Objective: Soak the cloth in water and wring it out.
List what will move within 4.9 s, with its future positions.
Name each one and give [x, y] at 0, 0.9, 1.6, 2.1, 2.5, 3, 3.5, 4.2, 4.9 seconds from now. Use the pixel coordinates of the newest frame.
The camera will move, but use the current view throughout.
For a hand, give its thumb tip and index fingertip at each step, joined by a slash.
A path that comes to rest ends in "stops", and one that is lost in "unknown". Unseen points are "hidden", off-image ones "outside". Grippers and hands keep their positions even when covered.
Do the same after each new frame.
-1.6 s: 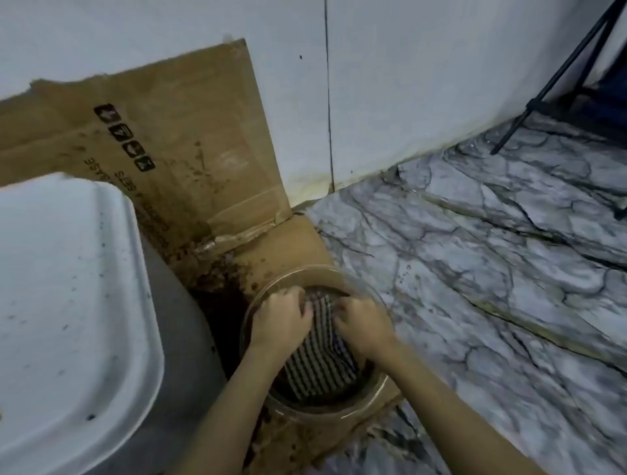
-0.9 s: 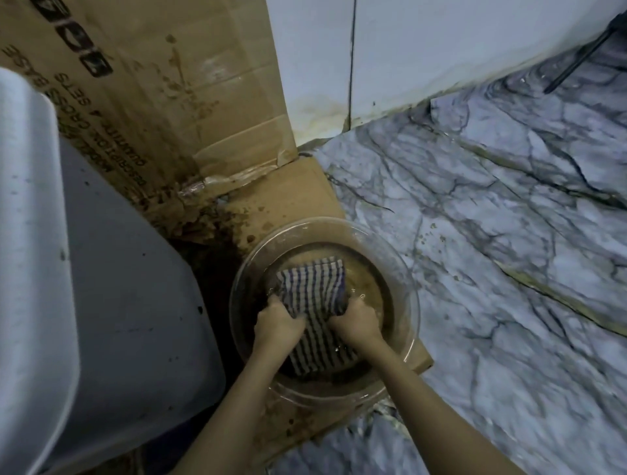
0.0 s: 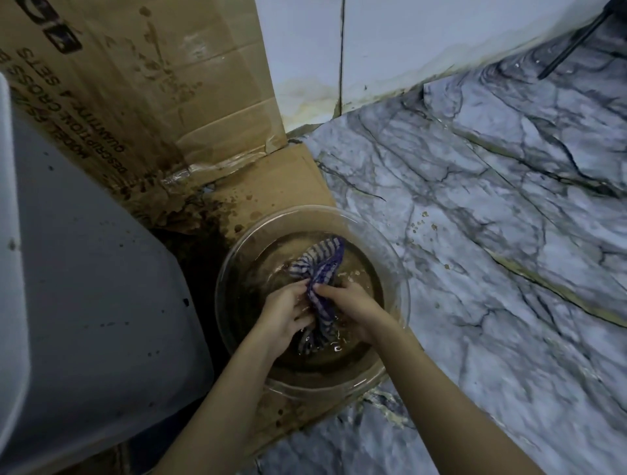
blue and white checkered cloth: [318, 289] [318, 297] [313, 288] [313, 290] [310, 288] [318, 290] [312, 276] [327, 281] [333, 271]
left hand: [307, 287]/[317, 278] [315, 287]/[310, 272] [291, 250]/[300, 258] [338, 269]/[341, 286] [337, 259]/[332, 277] [330, 248]/[346, 263] [338, 221]/[337, 243] [351, 243]/[344, 266] [352, 249]/[356, 257]
right hand: [310, 290]/[318, 289] [319, 271]/[308, 274] [293, 300]/[289, 293] [287, 305]/[293, 308] [289, 314]/[302, 312] [332, 272]/[290, 284] [305, 261]/[308, 286] [301, 314]/[310, 307] [343, 254]/[312, 270]

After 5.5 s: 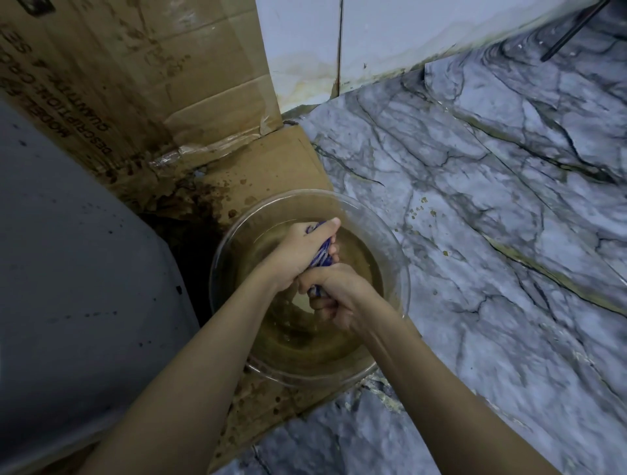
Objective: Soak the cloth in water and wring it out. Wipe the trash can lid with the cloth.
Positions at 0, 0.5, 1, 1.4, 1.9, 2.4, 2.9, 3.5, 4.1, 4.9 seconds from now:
blue and white checkered cloth: [321, 258] [318, 238] [358, 180] outside hidden hidden hidden hidden outside outside
left hand: [340, 219]/[333, 243] [327, 207]/[323, 202] [371, 186]/[358, 143] unknown
right hand: [301, 296]/[308, 283] [301, 267]/[321, 219] [397, 126]/[405, 131] unknown

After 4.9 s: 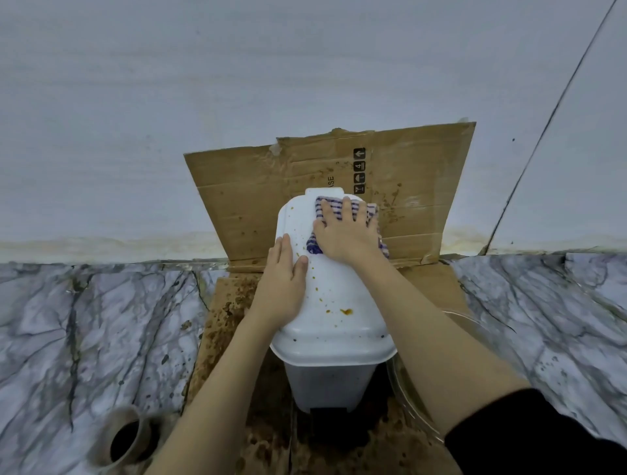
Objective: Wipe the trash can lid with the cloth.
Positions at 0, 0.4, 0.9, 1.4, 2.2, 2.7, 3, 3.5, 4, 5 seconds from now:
blue and white checkered cloth: [344, 225] [335, 200] [336, 202] [369, 272] [364, 266] [355, 299] [357, 255] [357, 303] [314, 273] [314, 207]
left hand: [305, 252]/[285, 230] [305, 250]/[286, 228] [304, 251]/[287, 228] [306, 252]/[286, 232] [307, 253]/[287, 233] [303, 253]/[286, 232] [303, 251]/[284, 231] [303, 255]/[286, 235] [276, 227]/[270, 213] [327, 194]/[319, 177]
right hand: [321, 218]/[327, 199] [323, 188]/[324, 178] [327, 187]/[329, 176] [363, 257]/[365, 235] [356, 256]/[366, 233] [322, 294]/[327, 281] [341, 242]/[351, 218] [336, 295]/[345, 277] [324, 230]/[318, 215] [367, 239]/[367, 219]

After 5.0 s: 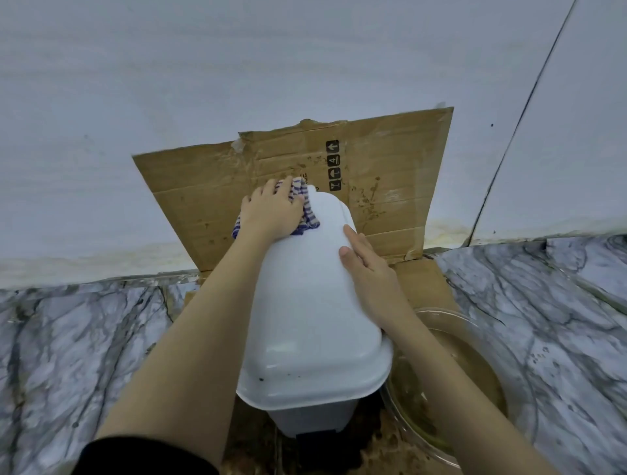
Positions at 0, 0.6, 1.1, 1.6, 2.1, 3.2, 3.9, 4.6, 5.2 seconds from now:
blue and white checkered cloth: [284, 209] [280, 211] [271, 282] [269, 253] [273, 339] [266, 340] [293, 296] [332, 287] [329, 261]
left hand: [297, 193]/[287, 174] [296, 200]/[260, 179] [286, 268]/[252, 235] [291, 243]/[262, 228] [289, 332]/[242, 294] [288, 364]/[263, 280] [329, 277]/[299, 241] [365, 257]/[325, 231] [269, 266]/[248, 245]
right hand: [344, 244]/[343, 219] [345, 244]/[344, 220] [345, 244]/[344, 224] [346, 242]/[344, 222] [348, 243]/[345, 225] [348, 242]/[345, 223] [345, 241]/[342, 223] [370, 234]/[348, 233] [296, 253]/[311, 223]

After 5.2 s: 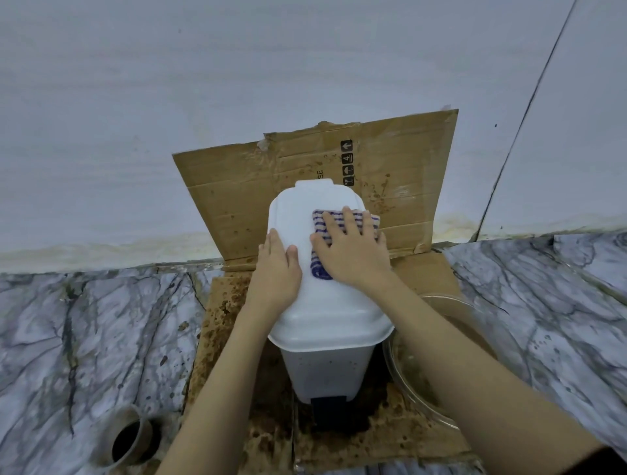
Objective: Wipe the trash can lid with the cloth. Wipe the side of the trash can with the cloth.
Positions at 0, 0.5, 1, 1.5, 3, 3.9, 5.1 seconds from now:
blue and white checkered cloth: [343, 240] [355, 260] [302, 218] [272, 210] [298, 259] [315, 280] [334, 325]
white pedal trash can: [324, 287] [324, 287] [292, 280] [278, 281] [264, 282] [275, 282] [273, 282]
left hand: [293, 242]/[275, 227] [274, 242]/[261, 225] [310, 243]/[283, 210] [277, 247]/[255, 210] [247, 245]/[227, 215] [242, 245]/[226, 214] [236, 245]/[222, 215]
right hand: [316, 232]/[328, 209] [344, 235]/[351, 216] [297, 195]/[305, 182] [272, 186]/[272, 173] [299, 243]/[302, 235] [314, 268]/[315, 256] [334, 311]/[339, 305]

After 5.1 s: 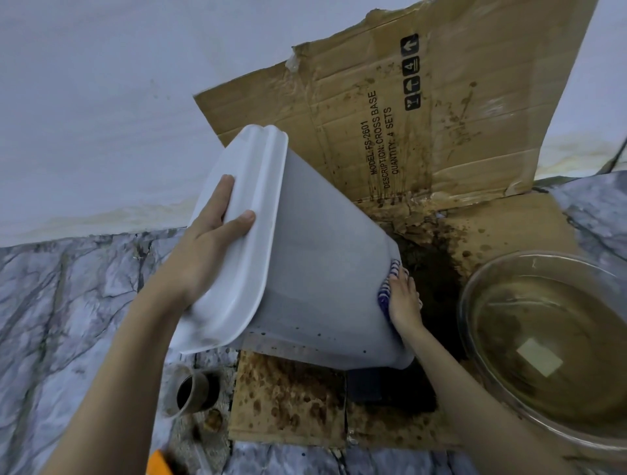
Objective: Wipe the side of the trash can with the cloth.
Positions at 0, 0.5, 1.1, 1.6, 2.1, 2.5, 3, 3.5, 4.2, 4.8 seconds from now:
blue and white checkered cloth: [392, 291] [294, 267] [397, 319] [287, 304] [393, 316] [404, 291] [469, 277] [441, 271] [403, 193] [388, 197]
white pedal trash can: [292, 255] [294, 260] [287, 260] [290, 259] [291, 260] [307, 255] [372, 255] [366, 263] [365, 208] [365, 207]
left hand: [249, 202]/[231, 162] [248, 206]/[229, 166] [239, 207]/[222, 168] [244, 205]/[225, 167] [252, 203]/[233, 163] [336, 190]/[304, 146] [440, 172]/[415, 145] [355, 268]/[345, 232] [338, 74]/[343, 111] [344, 83]/[354, 91]
right hand: [393, 275]/[400, 266] [270, 249]/[275, 208] [403, 311]/[409, 298] [260, 295]/[269, 251] [387, 298]/[405, 290] [419, 271]/[413, 258] [482, 239]/[479, 207] [449, 235]/[443, 198] [380, 192]/[418, 147] [378, 177]/[434, 147]

